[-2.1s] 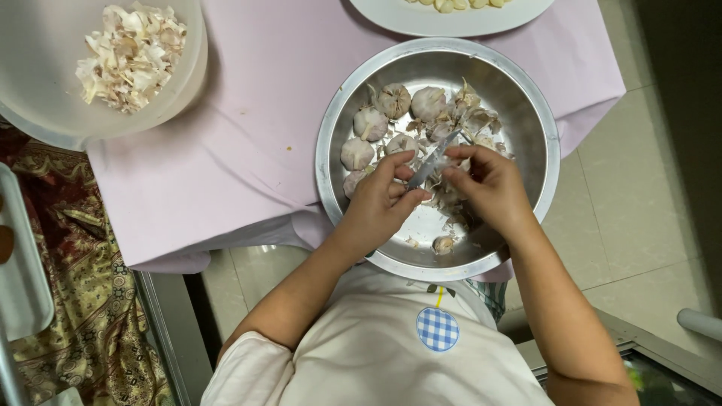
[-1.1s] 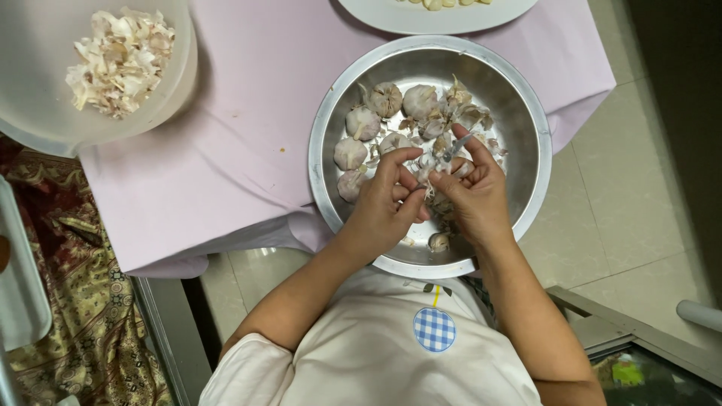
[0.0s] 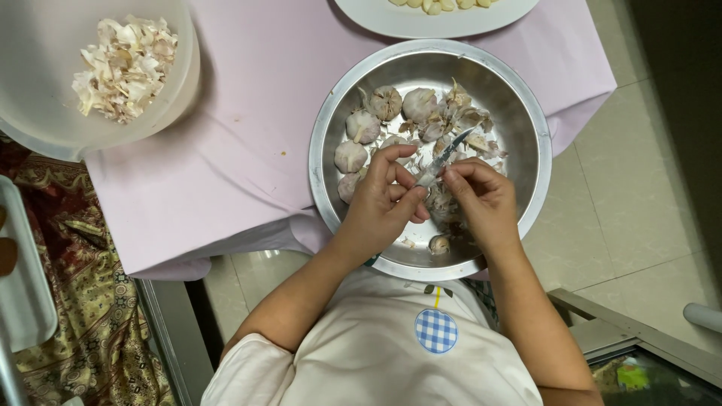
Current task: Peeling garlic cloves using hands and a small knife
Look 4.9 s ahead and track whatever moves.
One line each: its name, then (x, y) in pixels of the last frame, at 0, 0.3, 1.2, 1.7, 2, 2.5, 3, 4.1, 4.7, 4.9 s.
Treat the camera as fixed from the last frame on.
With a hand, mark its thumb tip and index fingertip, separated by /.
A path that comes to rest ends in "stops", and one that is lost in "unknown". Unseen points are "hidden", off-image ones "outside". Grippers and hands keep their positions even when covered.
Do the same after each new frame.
small green-handled knife: (422, 183) (430, 184) (437, 185) (438, 186) (437, 186) (431, 183) (420, 180) (392, 158) (367, 144) (364, 151)
left hand: (420, 191)/(413, 148) (428, 193)/(422, 149) (430, 196)/(424, 148) (430, 199)/(425, 151) (429, 200)/(425, 152) (428, 191)/(421, 143) (421, 182)/(423, 147) (403, 160)/(404, 172) (380, 159)/(379, 156) (392, 159)/(375, 133)
right hand: (447, 174)/(444, 171) (440, 181)/(441, 172) (447, 174)/(448, 166) (468, 157)/(451, 163) (457, 167)/(458, 157) (469, 168)/(459, 152) (459, 172)/(460, 163) (433, 182)/(428, 172) (392, 222)/(389, 219) (403, 213)/(394, 205)

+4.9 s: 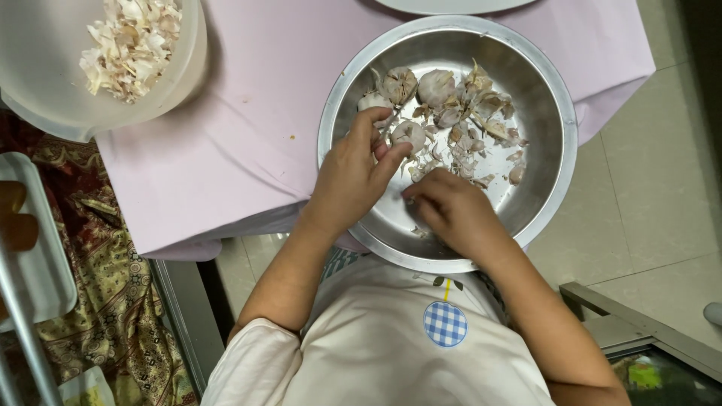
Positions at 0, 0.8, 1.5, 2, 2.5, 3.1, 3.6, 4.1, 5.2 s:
small green-handled knife: (377, 138) (467, 178) (469, 176) (476, 169) (471, 170) (441, 126) (468, 174) (468, 175) (462, 174)
left hand: (406, 146)/(389, 118) (471, 187)/(483, 156) (474, 185)/(483, 159) (480, 173)/(493, 148) (464, 175)/(480, 159) (439, 143)/(448, 112) (474, 182)/(487, 141) (474, 185)/(490, 144) (457, 185)/(473, 154)
right hand: (415, 203)/(406, 195) (489, 160)/(482, 140) (485, 169)/(484, 142) (489, 163)/(497, 134) (479, 171)/(484, 142) (486, 167)/(489, 137) (486, 164)/(492, 129) (489, 158)/(491, 136) (484, 165)/(488, 141)

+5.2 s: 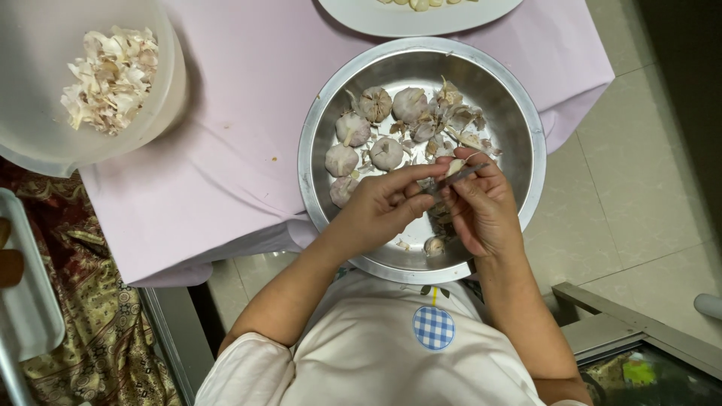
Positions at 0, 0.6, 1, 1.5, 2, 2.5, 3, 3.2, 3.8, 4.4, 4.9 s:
small green-handled knife: (433, 188) (418, 177) (422, 190) (424, 189) (421, 185) (426, 190) (425, 195) (425, 198) (419, 198) (412, 185) (433, 195)
slender garlic clove: (455, 167) (446, 177) (443, 173) (443, 176) (447, 176) (451, 176) (453, 173) (453, 174) (457, 179) (460, 177) (455, 181)
left hand: (429, 198)/(442, 168) (423, 180)/(440, 155) (418, 199)/(424, 146) (422, 196)/(439, 169) (417, 190)/(435, 170) (420, 197)/(437, 172) (420, 199)/(438, 177) (420, 202)/(440, 179) (412, 202)/(431, 178) (412, 191)/(418, 154) (440, 201)/(457, 163)
right hand: (457, 177)/(460, 154) (452, 185)/(454, 164) (451, 183)/(448, 164) (448, 187)/(450, 170) (457, 178)/(455, 169) (454, 178)/(459, 165) (460, 175)/(464, 162) (455, 182)/(462, 161) (454, 191)/(462, 165) stops

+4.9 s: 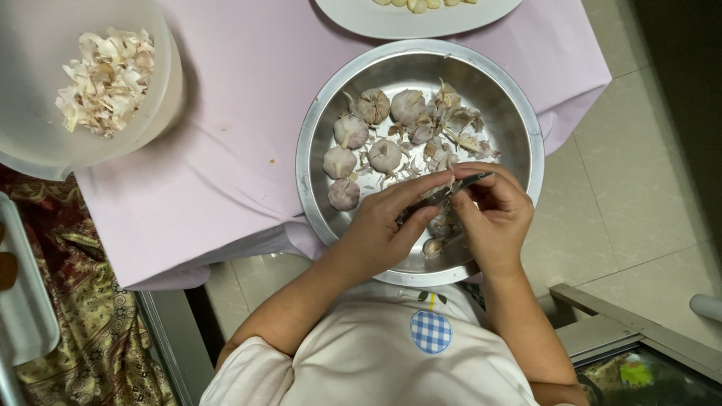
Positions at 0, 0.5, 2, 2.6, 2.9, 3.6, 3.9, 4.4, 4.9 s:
small green-handled knife: (431, 200) (431, 198) (414, 197) (422, 195) (431, 196) (433, 201) (425, 197) (432, 201) (429, 200)
left hand: (439, 205)/(456, 167) (437, 204)/(453, 170) (415, 200)/(425, 171) (423, 205)/(429, 166) (437, 201)/(454, 163) (439, 207)/(453, 163) (430, 201)/(445, 165) (435, 210)/(452, 174) (431, 203)/(449, 176)
right hand: (449, 186)/(460, 173) (450, 181)/(460, 176) (464, 178)/(464, 168) (467, 177)/(469, 165) (466, 181)/(470, 172) (469, 180)/(470, 172) (468, 182)/(468, 171) (458, 188)/(463, 170) (457, 188)/(461, 168)

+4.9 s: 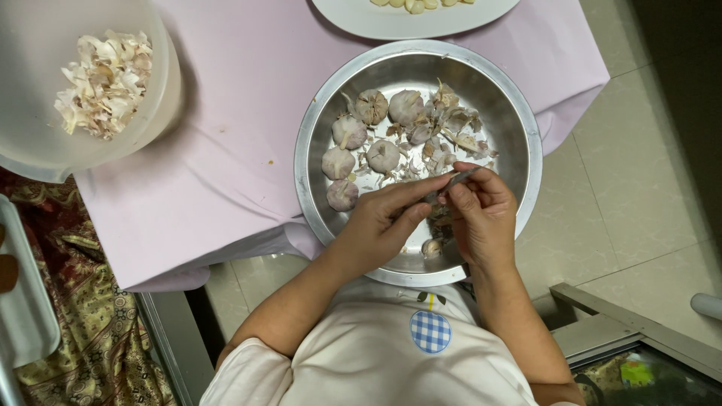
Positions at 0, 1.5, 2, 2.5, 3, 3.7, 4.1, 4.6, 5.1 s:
small green-handled knife: (426, 200) (429, 202) (409, 187) (429, 203) (415, 193) (360, 202) (362, 198) (367, 206) (371, 202)
slender garlic clove: (453, 180) (453, 180) (455, 178) (452, 177) (450, 180) (432, 84) hidden hidden hidden
plump garlic clove with brownish skin: (431, 248) (431, 248) (431, 248) (431, 248) (431, 248) (431, 248) (431, 248) (425, 248) (429, 205)
left hand: (428, 203)/(446, 176) (433, 208)/(453, 175) (411, 192)/(424, 163) (427, 208)/(442, 170) (417, 205)/(431, 173) (364, 184)/(375, 152) (369, 183)/(378, 149) (377, 188)/(385, 158) (382, 190)/(391, 160)
right hand: (454, 187)/(459, 168) (452, 190)/(455, 170) (466, 185)/(460, 162) (461, 182)/(463, 170) (461, 181)/(463, 176) (422, 90)/(431, 75) (429, 10)/outside (423, 254)/(420, 244) (434, 206)/(425, 186)

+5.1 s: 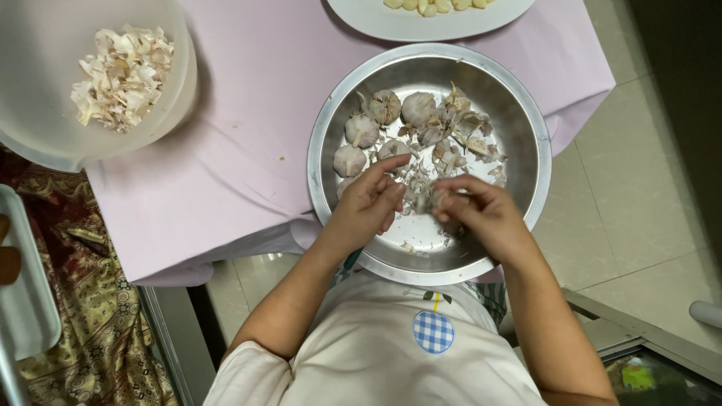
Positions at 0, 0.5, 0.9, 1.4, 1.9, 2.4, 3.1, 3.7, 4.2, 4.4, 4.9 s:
small green-handled knife: (386, 198) (425, 181) (436, 179) (425, 170) (461, 190) (464, 191) (464, 189) (462, 184) (459, 191) (440, 169) (449, 184)
plump garlic clove with brownish skin: (441, 203) (449, 192) (456, 190) (441, 197) (480, 166) (481, 168) (479, 167) (472, 168) (474, 173) (472, 178) (469, 167)
left hand: (398, 186)/(407, 158) (448, 195)/(449, 163) (455, 196)/(450, 185) (444, 193)/(442, 176) (459, 195)/(477, 161) (466, 197)/(483, 164) (467, 197)/(481, 168) (456, 190)/(472, 163) (457, 189)/(476, 162) (442, 169)/(460, 139) (452, 187)/(465, 155)
right hand: (447, 204)/(438, 184) (446, 195)/(451, 181) (455, 191)/(457, 186) (456, 179)/(460, 167) (485, 172)/(486, 157) (483, 174)/(485, 161) (481, 173)/(481, 159) (479, 176)/(476, 160) (479, 179)/(476, 159) (476, 183)/(477, 162) (473, 181)/(478, 157)

